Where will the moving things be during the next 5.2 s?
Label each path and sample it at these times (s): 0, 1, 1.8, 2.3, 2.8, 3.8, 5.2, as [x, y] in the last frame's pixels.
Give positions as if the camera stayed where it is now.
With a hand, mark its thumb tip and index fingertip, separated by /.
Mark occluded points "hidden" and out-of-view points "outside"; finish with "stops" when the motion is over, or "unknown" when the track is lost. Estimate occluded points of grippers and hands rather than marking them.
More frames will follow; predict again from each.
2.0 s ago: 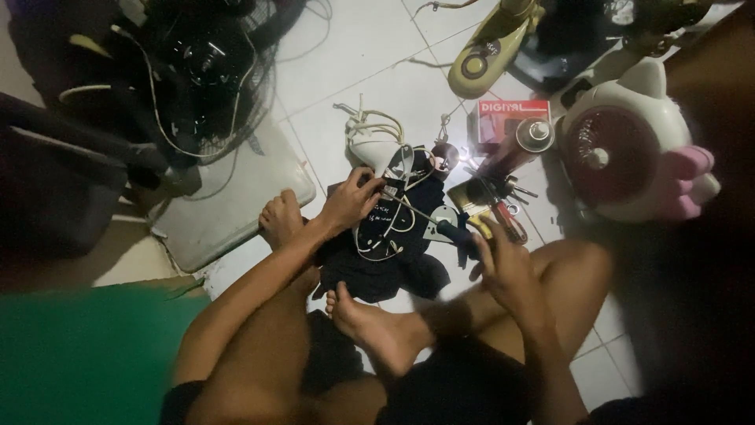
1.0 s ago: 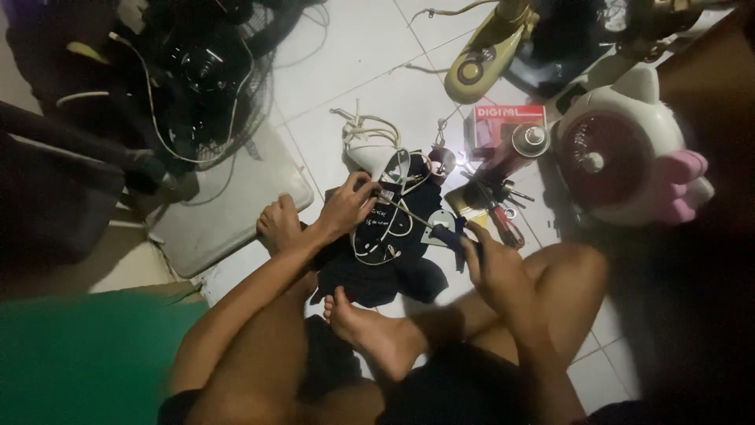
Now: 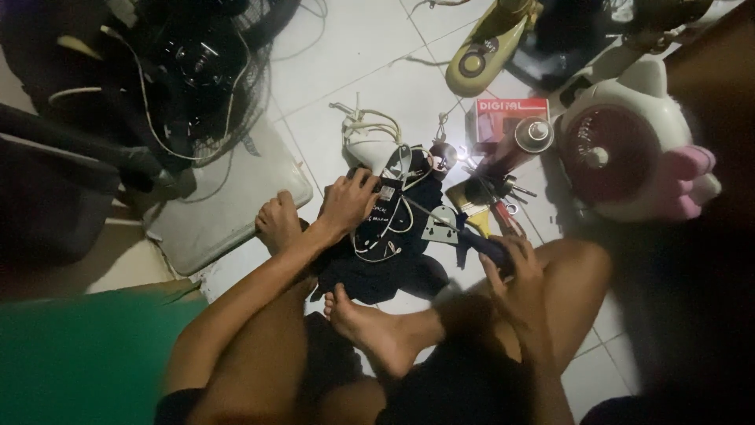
left hand: [378, 191]/[377, 177] [374, 200]/[369, 165] [373, 199]/[374, 165] [373, 197]/[374, 164] stops
right hand: [480, 257]/[492, 240] [379, 197]/[383, 190] [378, 193]/[382, 191] [380, 198]/[377, 187] [381, 191]/[383, 187] [382, 190]/[382, 182] [379, 193]/[381, 181]

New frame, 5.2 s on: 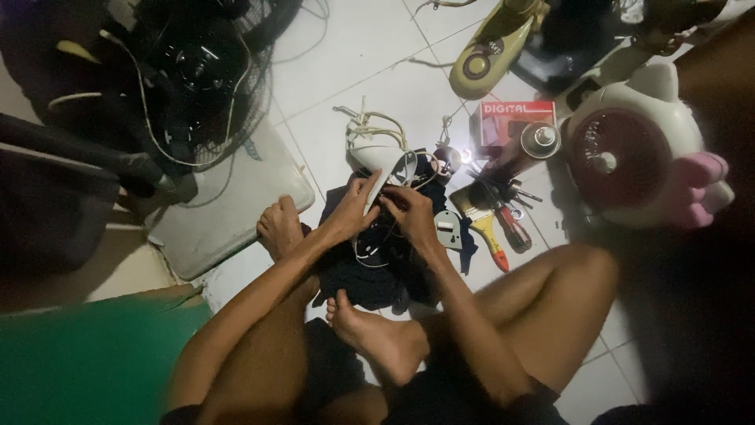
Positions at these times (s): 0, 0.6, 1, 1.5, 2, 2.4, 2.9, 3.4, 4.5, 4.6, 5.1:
left hand: [376, 209]/[380, 170] [376, 209]/[380, 171] [375, 208]/[380, 170] [379, 208]/[380, 171] [380, 209]/[379, 171] [381, 209]/[380, 171] [381, 210]/[380, 172] [382, 210]/[380, 171] [385, 199]/[381, 194] [385, 199]/[380, 191] [390, 205]/[378, 198]
right hand: [381, 203]/[382, 191] [382, 200]/[384, 193] [382, 202]/[382, 195] [388, 200]/[387, 191] [410, 209]/[415, 196] [441, 188]/[443, 180] [451, 175]/[452, 173] [449, 175]/[451, 176] [408, 269]/[427, 267] [402, 277]/[422, 268] [396, 288]/[418, 278]

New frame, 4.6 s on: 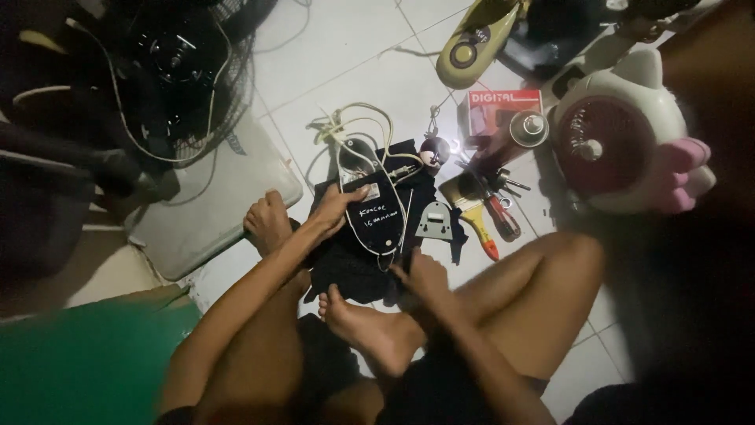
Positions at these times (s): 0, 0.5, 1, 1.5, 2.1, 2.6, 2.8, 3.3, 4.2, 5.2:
long screwdriver with dark handle: [399, 262] [395, 260] [433, 243] [427, 243] [436, 228] [445, 219] [442, 221] [438, 219] stops
right hand: [393, 268]/[413, 258] [387, 279]/[409, 269] [443, 272]/[450, 252] [439, 270]/[444, 249] [455, 238]/[453, 252] [459, 233]/[459, 229] [453, 239]/[457, 226] [449, 222]/[473, 227] [454, 243]/[454, 214] [446, 240]/[465, 194]

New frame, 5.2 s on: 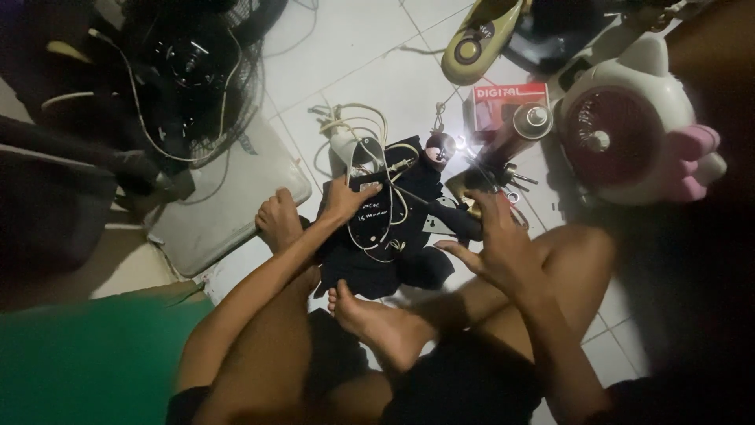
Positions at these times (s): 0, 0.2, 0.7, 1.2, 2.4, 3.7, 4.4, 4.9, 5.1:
right hand: [450, 238]/[468, 191] [457, 230]/[467, 205] [464, 225]/[473, 210] [458, 222]/[474, 202] [472, 238]/[473, 198] [458, 227]/[456, 194] [451, 241]/[450, 201] [441, 238]/[446, 196] [446, 233]/[454, 193]

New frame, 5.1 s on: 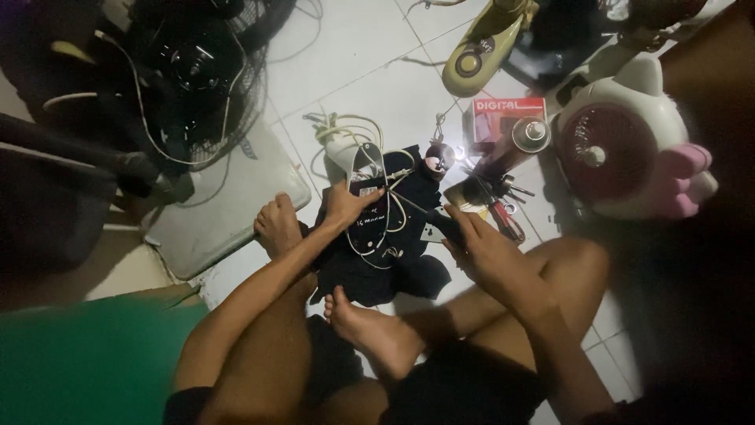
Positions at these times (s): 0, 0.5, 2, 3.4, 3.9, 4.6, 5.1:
white and black fan base with cord: [367, 197] [364, 199] [364, 194] [364, 191] [364, 190] [375, 187] [423, 196]
long screwdriver with dark handle: [432, 216] [433, 216] [425, 234] hidden hidden [423, 202] [423, 202]
left hand: [381, 196]/[365, 193] [382, 198]/[365, 191] [375, 194]/[364, 189] [381, 194]/[362, 190] [381, 193]/[363, 188] [382, 197]/[352, 179] [452, 207]/[453, 189]
right hand: [447, 239]/[455, 200] [453, 234]/[467, 213] [424, 266]/[437, 256] [381, 188]/[383, 184] [383, 190]/[384, 184] [445, 187]/[439, 189] [489, 170]/[477, 174]

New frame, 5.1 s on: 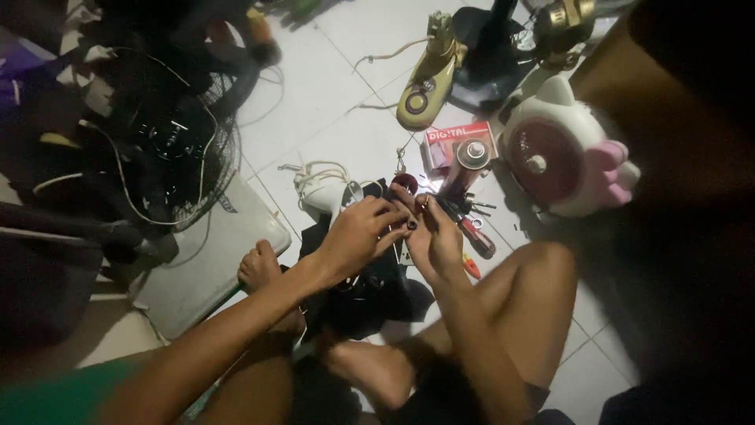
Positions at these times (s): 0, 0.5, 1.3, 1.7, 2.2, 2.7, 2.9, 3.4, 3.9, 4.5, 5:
small metal screw: [421, 202] [435, 224] [428, 240] [426, 241] [423, 243] [417, 245] [417, 242] [407, 237] [380, 255] hidden hidden
left hand: [406, 233]/[406, 218] [412, 231]/[408, 213] [417, 248]/[418, 228] [418, 251]/[418, 234] [417, 254]/[417, 236] [407, 245]/[410, 236] [411, 239]/[413, 239] [404, 232]/[413, 244] [381, 253]/[382, 265] [341, 211]/[351, 214] [331, 210]/[321, 204]
right hand: [434, 200]/[424, 203] [440, 234]/[443, 226] [431, 246]/[436, 238] [426, 245]/[433, 242] [422, 248]/[426, 245] [418, 254]/[422, 247] [417, 254]/[424, 242] [401, 248]/[412, 234] [382, 265]/[383, 255] [412, 213]/[414, 206] [413, 199]/[420, 202]

